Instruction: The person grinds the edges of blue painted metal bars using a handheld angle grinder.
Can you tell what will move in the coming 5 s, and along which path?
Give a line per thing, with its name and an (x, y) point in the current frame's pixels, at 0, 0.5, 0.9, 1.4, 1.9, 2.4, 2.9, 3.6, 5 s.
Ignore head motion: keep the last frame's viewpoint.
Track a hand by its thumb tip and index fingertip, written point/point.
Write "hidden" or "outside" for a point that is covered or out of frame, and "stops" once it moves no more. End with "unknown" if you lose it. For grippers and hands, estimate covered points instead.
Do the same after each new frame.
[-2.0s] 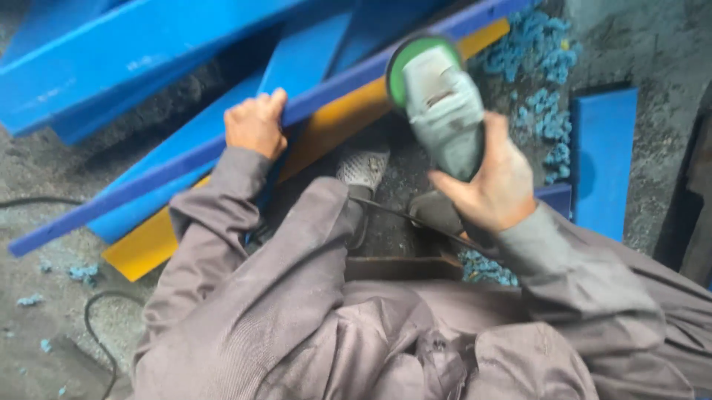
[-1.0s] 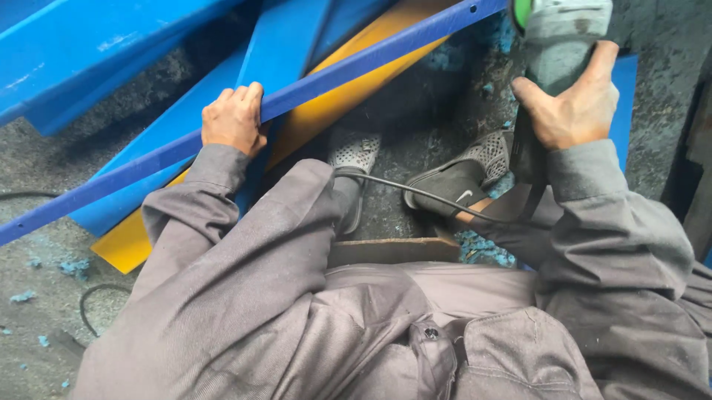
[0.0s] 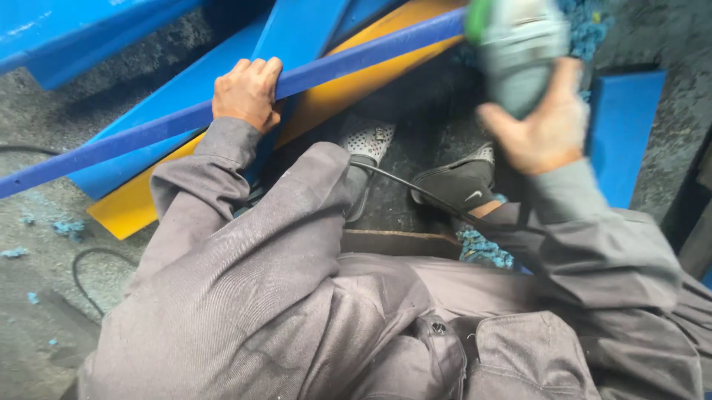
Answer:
angle grinder with green disc: (521, 69) (577, 70) (476, 60) (641, 44) (632, 39) (631, 42) (464, 82) (576, 84) (603, 145)
dark blue bar: (284, 83) (295, 86) (296, 77) (314, 71) (313, 73) (311, 70) (289, 89) (304, 77) (457, 6)
left hand: (276, 106)/(275, 83) (279, 108)/(276, 84) (287, 99)/(278, 77) (290, 99)/(276, 78) (292, 97)/(277, 76) (290, 97)/(276, 75) (281, 105)/(276, 80) (296, 105)/(292, 72) (283, 134)/(275, 105)
right hand: (487, 109)/(548, 68) (538, 104)/(596, 69) (464, 111)/(523, 54) (592, 76)/(672, 49) (587, 65)/(663, 41) (583, 66)/(659, 44) (440, 121)/(491, 69) (530, 108)/(592, 77) (571, 175)/(609, 135)

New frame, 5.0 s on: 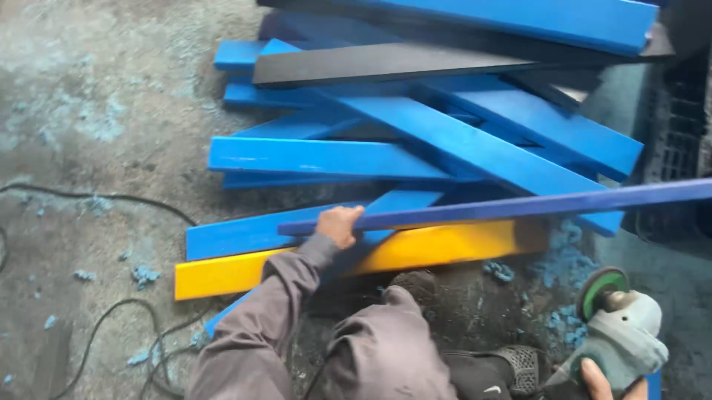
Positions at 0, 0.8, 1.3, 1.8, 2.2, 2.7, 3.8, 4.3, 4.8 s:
angle grinder with green disc: (617, 350) (579, 298) (538, 286) (460, 256) (703, 260) (513, 243) (654, 325) (559, 263) (504, 254)
dark blue bar: (517, 207) (518, 202) (513, 208) (518, 208) (526, 209) (533, 199) (500, 205) (499, 180) (498, 179)
left hand: (356, 234)/(362, 211) (394, 225)/(405, 209) (396, 232)/(408, 218) (385, 237)/(391, 223) (393, 239)/(398, 227) (384, 243)/(391, 225) (365, 247)/(374, 228) (407, 230)/(402, 216) (407, 230)/(396, 217)
right hand: (589, 366)/(622, 344) (547, 318)/(588, 305) (511, 307)/(561, 284) (461, 300)/(495, 253) (653, 269)/outside (510, 287)/(548, 244) (609, 336)/(666, 321) (527, 294)/(572, 277) (482, 284)/(516, 261)

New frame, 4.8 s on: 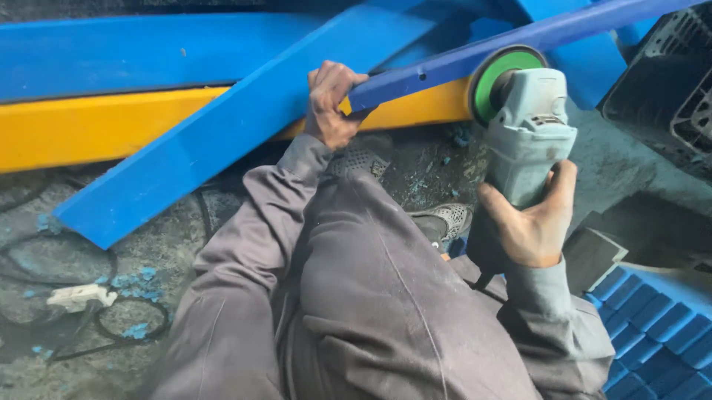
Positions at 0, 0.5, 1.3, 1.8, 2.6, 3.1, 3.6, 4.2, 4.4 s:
angle grinder with green disc: (525, 150) (494, 144) (484, 133) (432, 126) (394, 114) (529, 104) (611, 78) (677, 300) (681, 339)
dark blue bar: (534, 37) (518, 52) (469, 75) (460, 81) (527, 52) (481, 63) (520, 57) outside outside
left hand: (377, 97)/(364, 75) (374, 88)/(364, 63) (362, 91)/(358, 58) (361, 95)/(362, 64) (369, 88)/(363, 64) (379, 93)/(364, 61) (372, 85)/(359, 57) (392, 65)/(389, 31) (497, 71)/(508, 23)
right hand: (488, 183)/(536, 159) (460, 192)/(517, 154) (448, 175)/(503, 135) (410, 173)/(456, 123) (397, 171)/(441, 114) (493, 151)/(555, 117) (559, 111)/(636, 85) (658, 312)/(669, 288) (663, 346)/(660, 320)

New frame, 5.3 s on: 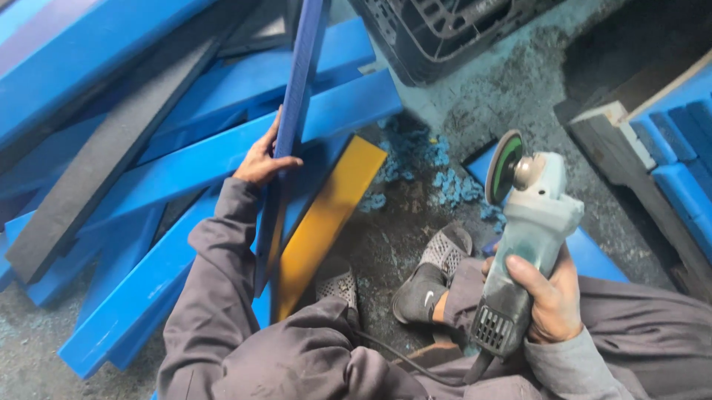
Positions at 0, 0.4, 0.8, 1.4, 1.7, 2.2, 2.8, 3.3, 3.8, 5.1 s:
angle grinder with green disc: (532, 233) (516, 236) (549, 216) (580, 199) (581, 203) (594, 208) (534, 203) (431, 224) (409, 240) (427, 197)
dark blue bar: (291, 117) (312, 104) (330, 101) (373, 213) (393, 209) (387, 213) (507, 192) stops
left hand: (298, 167)/(283, 109) (327, 169)/(291, 108) (298, 229)/(280, 161) (351, 242)/(386, 197) (403, 227)/(437, 203) (390, 220)/(428, 212) (359, 230)/(358, 206) (234, 278)/(207, 268) (224, 260)/(200, 253) (205, 197)/(164, 170)
right hand: (513, 260)/(513, 232) (500, 260)/(514, 216) (535, 239)/(548, 203) (576, 225)/(583, 179) (573, 227)/(583, 186) (589, 224)/(593, 186) (521, 224)/(534, 192) (426, 248)/(418, 235) (405, 252)/(403, 243) (430, 215)/(426, 201)

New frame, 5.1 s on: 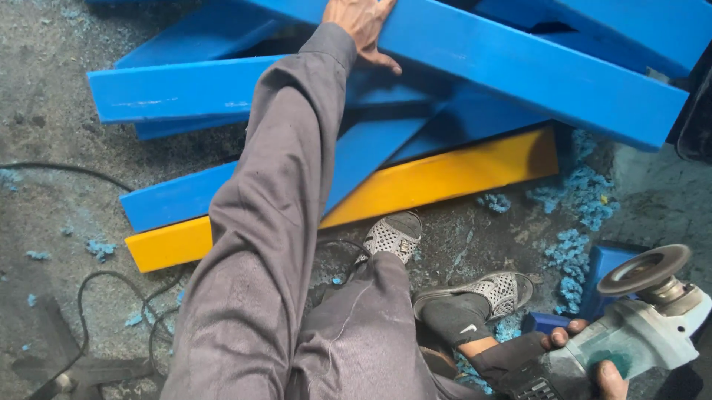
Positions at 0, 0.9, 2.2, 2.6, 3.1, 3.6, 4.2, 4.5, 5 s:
angle grinder with green disc: (623, 339) (649, 355) (620, 303) (509, 231) (593, 235) (638, 262) (455, 218) (585, 233) outside
light blue bar: (445, 39) (408, 87) (393, 162) (392, 166) (394, 166) (385, 166) (352, 163) (345, 164) (358, 165)
left hand: (400, 82)/(390, 1) (406, 120)/(460, 63) (372, 172)/(379, 156) (372, 176)/(376, 159) (379, 176)/(379, 162) (370, 178)/(371, 160) (366, 182)/(369, 163) (369, 183)/(374, 166) (363, 181)/(366, 162)
right hand: (614, 365)/(606, 330) (639, 379)/(617, 342) (570, 317)/(640, 307) (488, 267)/(544, 234) (556, 264)/(620, 246) (589, 274)/(668, 273) (440, 262)/(483, 220) (542, 259)/(608, 242) (672, 304)/outside

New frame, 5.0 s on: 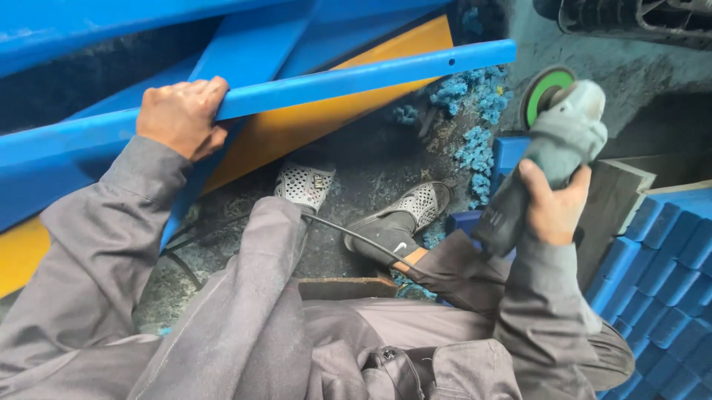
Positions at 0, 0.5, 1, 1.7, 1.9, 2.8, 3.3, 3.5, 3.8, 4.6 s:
angle grinder with green disc: (553, 153) (567, 195) (558, 196) (358, 149) (361, 139) (424, 117) (656, 90) (580, 172) (555, 166) (460, 150)
light blue bar: (211, 106) (297, 80) (311, 54) (391, 67) (394, 62) (365, 77) (398, 69) (417, 50) (458, 26) (389, 76)
left hand: (223, 124)/(217, 97) (334, 87)/(330, 56) (251, 114)/(234, 82) (253, 126)/(256, 119) (253, 130)/(253, 118) (257, 132)/(260, 122) (250, 141)/(252, 125) (291, 126)/(287, 95) (353, 80)/(356, 59) (258, 151)/(231, 141)
right hand: (526, 164)/(566, 148) (532, 218)/(566, 193) (525, 220)/(569, 187) (361, 201)/(391, 142) (367, 194)/(395, 133) (419, 168)/(468, 111) (588, 115)/(671, 92) (533, 193)/(599, 153) (513, 190)/(564, 161) (437, 195)/(483, 156)

